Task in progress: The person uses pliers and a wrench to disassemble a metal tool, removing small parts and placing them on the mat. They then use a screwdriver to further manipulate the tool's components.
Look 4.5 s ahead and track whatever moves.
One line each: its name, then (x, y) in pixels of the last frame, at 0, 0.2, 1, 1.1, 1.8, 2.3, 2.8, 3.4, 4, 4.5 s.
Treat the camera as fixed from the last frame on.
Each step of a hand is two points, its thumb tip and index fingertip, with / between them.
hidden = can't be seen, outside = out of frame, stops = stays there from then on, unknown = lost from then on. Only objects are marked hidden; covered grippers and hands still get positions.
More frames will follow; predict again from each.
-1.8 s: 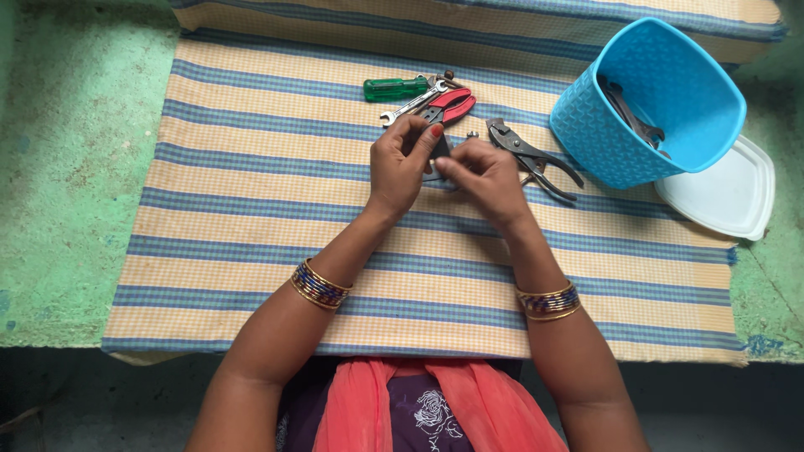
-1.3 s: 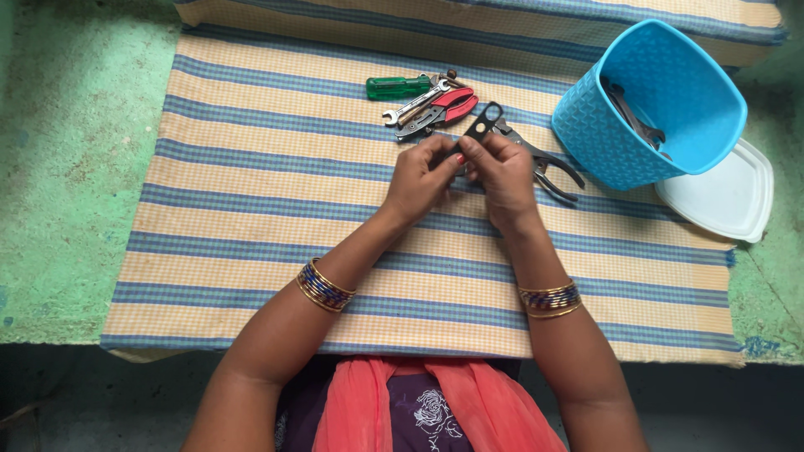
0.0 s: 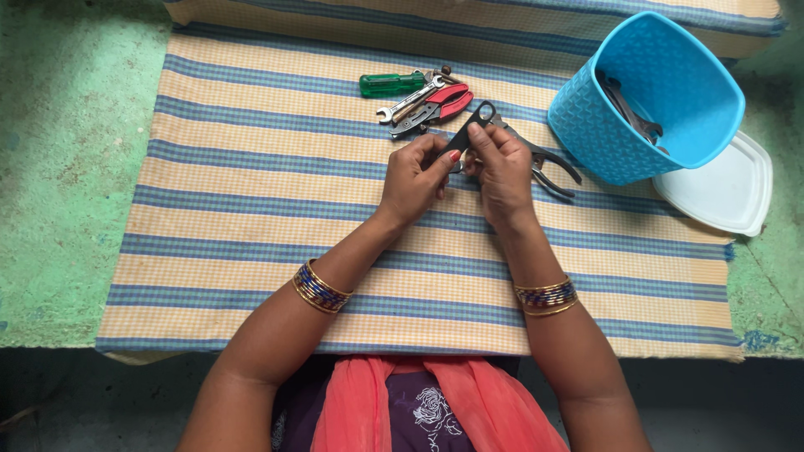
flat black metal wrench with holes: (465, 134) (467, 134) (477, 145) (473, 142) (443, 160) (468, 143) (466, 139) (474, 142) (458, 136) (462, 136)
left hand: (457, 152)/(455, 160) (458, 153)/(455, 161) (469, 162)/(462, 170) (466, 159)/(461, 167) (449, 136)/(446, 141) (464, 153)/(460, 163) (456, 145)/(460, 151) (464, 153)/(462, 159) (448, 142)/(447, 154) (454, 148)/(451, 147)
right hand: (474, 127)/(469, 137) (480, 123)/(477, 133) (504, 114)/(496, 126) (495, 117)/(488, 132) (443, 159)/(451, 171) (485, 128)/(481, 134) (498, 117)/(492, 124) (493, 118)/(492, 126) (458, 147)/(453, 145) (471, 133)/(465, 143)

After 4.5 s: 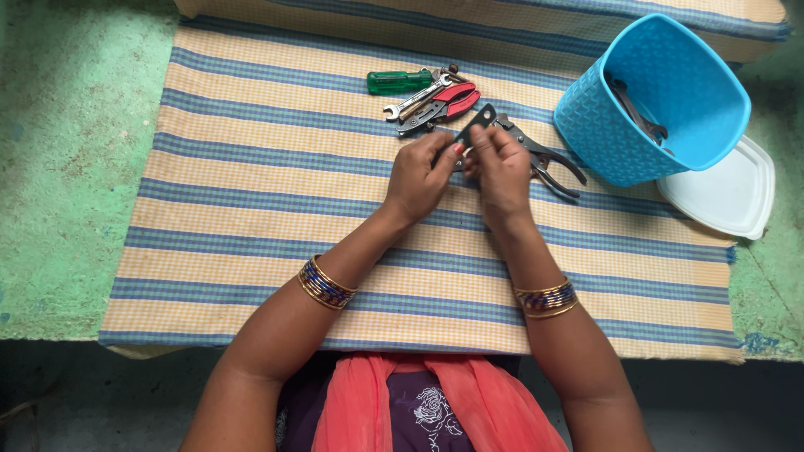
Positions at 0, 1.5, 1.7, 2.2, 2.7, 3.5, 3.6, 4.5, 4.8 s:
flat black metal wrench with holes: (466, 133) (466, 136) (468, 136) (474, 141) (484, 149) (485, 149) (482, 148) (465, 133) (473, 138)
left hand: (458, 145)/(455, 144) (449, 138)/(453, 152) (452, 141)/(456, 160) (464, 153)/(466, 165) (477, 165)/(469, 175) (481, 170)/(467, 175) (478, 164)/(466, 168) (450, 135)/(455, 151) (467, 152)/(462, 144)
right hand: (475, 130)/(469, 140) (492, 124)/(478, 111) (487, 126)/(475, 115) (484, 122)/(474, 121) (502, 113)/(493, 116) (507, 112)/(493, 122) (504, 114)/(490, 122) (462, 136)/(474, 111) (485, 123)/(495, 114)

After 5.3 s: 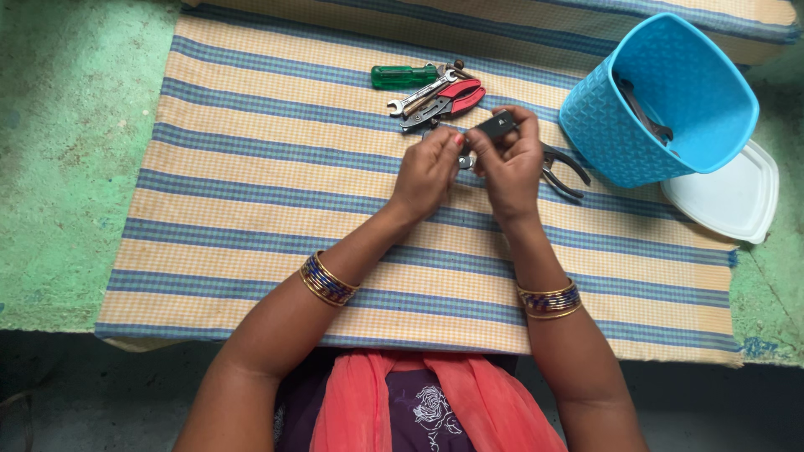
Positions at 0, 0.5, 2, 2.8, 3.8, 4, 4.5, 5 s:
flat black metal wrench with holes: (484, 132) (488, 144) (464, 142) (474, 131) (498, 142) (481, 136) (494, 143) (470, 134)
left hand: (460, 135)/(467, 151) (482, 157)/(475, 161) (447, 122)/(447, 155) (469, 141)/(464, 126) (477, 158)/(480, 157) (466, 146)/(469, 151) (478, 157)/(478, 155) (469, 143)/(465, 141)
right hand: (474, 131)/(495, 112) (506, 113)/(502, 112) (452, 147)/(473, 126) (513, 120)/(499, 111) (529, 108)/(512, 119) (489, 120)/(495, 108) (526, 108)/(503, 117) (487, 124)/(484, 105)

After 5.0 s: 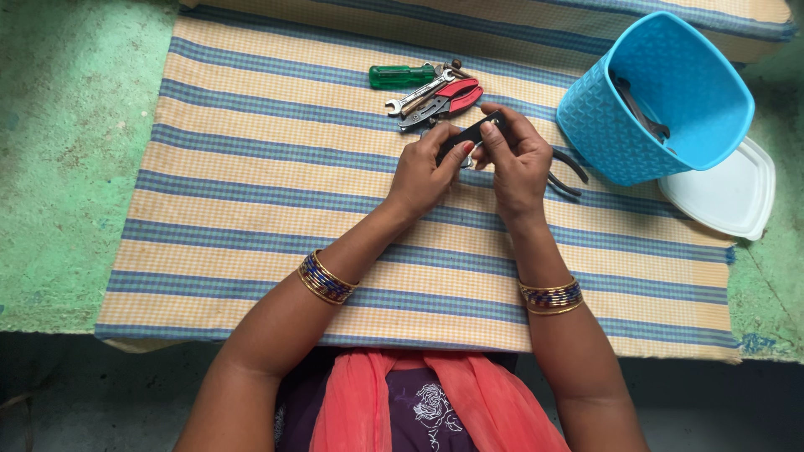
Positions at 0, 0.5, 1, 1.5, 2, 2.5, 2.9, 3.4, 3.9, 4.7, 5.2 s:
flat black metal wrench with holes: (470, 136) (478, 147) (464, 142) (472, 150) (485, 138) (486, 132) (485, 130) (481, 128) (494, 120) (493, 129) (495, 133)
left hand: (468, 144)/(465, 143) (482, 154)/(466, 165) (467, 143)/(466, 151) (478, 156)/(469, 162) (467, 147)/(468, 153) (463, 144)/(468, 149) (460, 140)/(464, 149) (456, 138)/(463, 143) (466, 145)/(475, 146) (459, 141)/(467, 147) (461, 142)/(470, 150)
right hand: (487, 126)/(484, 107) (501, 116)/(491, 136) (488, 127)/(480, 133) (493, 123)/(482, 140) (510, 115)/(501, 123) (514, 111)/(505, 120) (472, 135)/(468, 140) (493, 120)/(488, 127) (500, 119)/(493, 123) (472, 134)/(474, 138) (530, 108)/(522, 116)

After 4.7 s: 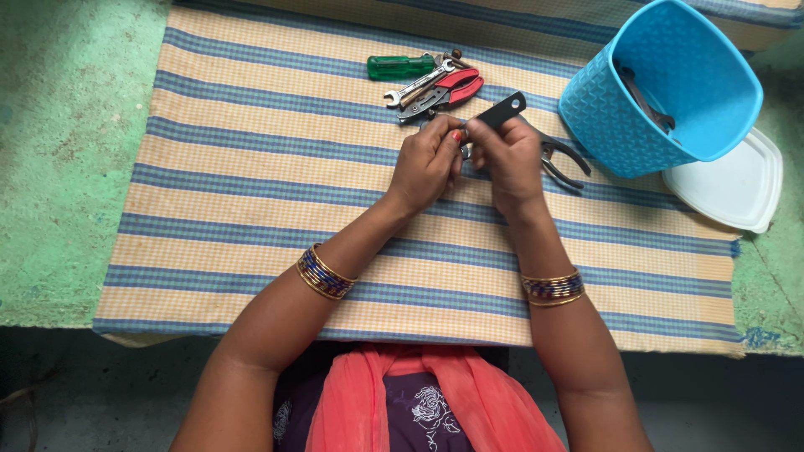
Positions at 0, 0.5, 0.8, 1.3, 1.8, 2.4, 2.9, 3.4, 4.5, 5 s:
flat black metal wrench with holes: (492, 118) (495, 122) (484, 120) (439, 132) (496, 119) (482, 123) (456, 127) (486, 117) (485, 134) (478, 127)
left hand: (458, 131)/(466, 137) (460, 132)/(469, 140) (450, 122)/(459, 130) (429, 104)/(437, 109) (471, 143)/(469, 140) (458, 127)/(459, 137) (435, 108)/(443, 111) (468, 137)/(471, 140) (477, 150)/(475, 161) (470, 141)/(471, 152)
right hand: (472, 123)/(474, 127) (531, 96)/(523, 104) (521, 99)/(511, 111) (446, 154)/(450, 153) (485, 122)/(482, 127) (505, 107)/(502, 112) (459, 132)/(459, 133) (484, 117)/(484, 125) (516, 100)/(503, 111) (500, 103)/(494, 117)

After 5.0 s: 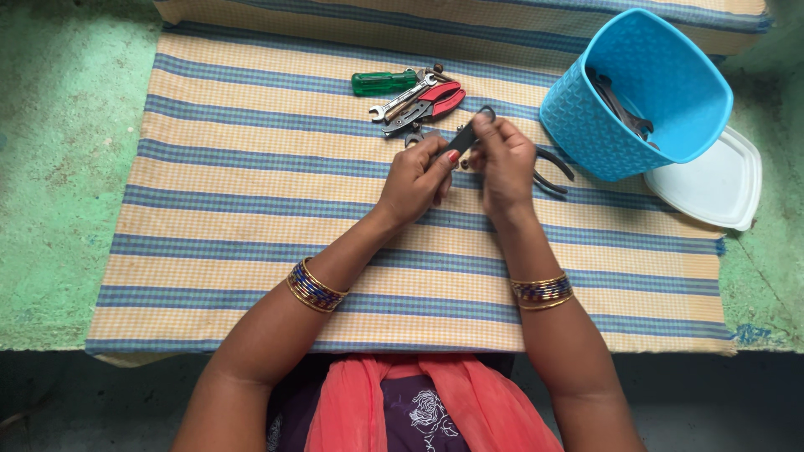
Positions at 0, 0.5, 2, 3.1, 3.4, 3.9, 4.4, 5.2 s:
flat black metal wrench with holes: (462, 139) (459, 133) (465, 139) (483, 142) (648, 108) (621, 123) hidden hidden
dark steel slip-joint pliers: (539, 156) (539, 156) (539, 156) (539, 156) (539, 156) (539, 156) (490, 175) (513, 157)
left hand: (454, 153)/(457, 163) (451, 147)/(454, 160) (457, 150)/(451, 159) (460, 152)/(453, 159) (446, 145)/(442, 152) (438, 142)/(435, 153) (434, 143)/(430, 144) (447, 148)/(442, 156)
right hand: (481, 117)/(477, 130) (458, 133)/(448, 142) (482, 119)/(471, 136) (499, 115)/(497, 108) (688, 101)/(706, 95) (670, 111)/(675, 110) (501, 139)/(511, 125) (534, 121)/(566, 104)

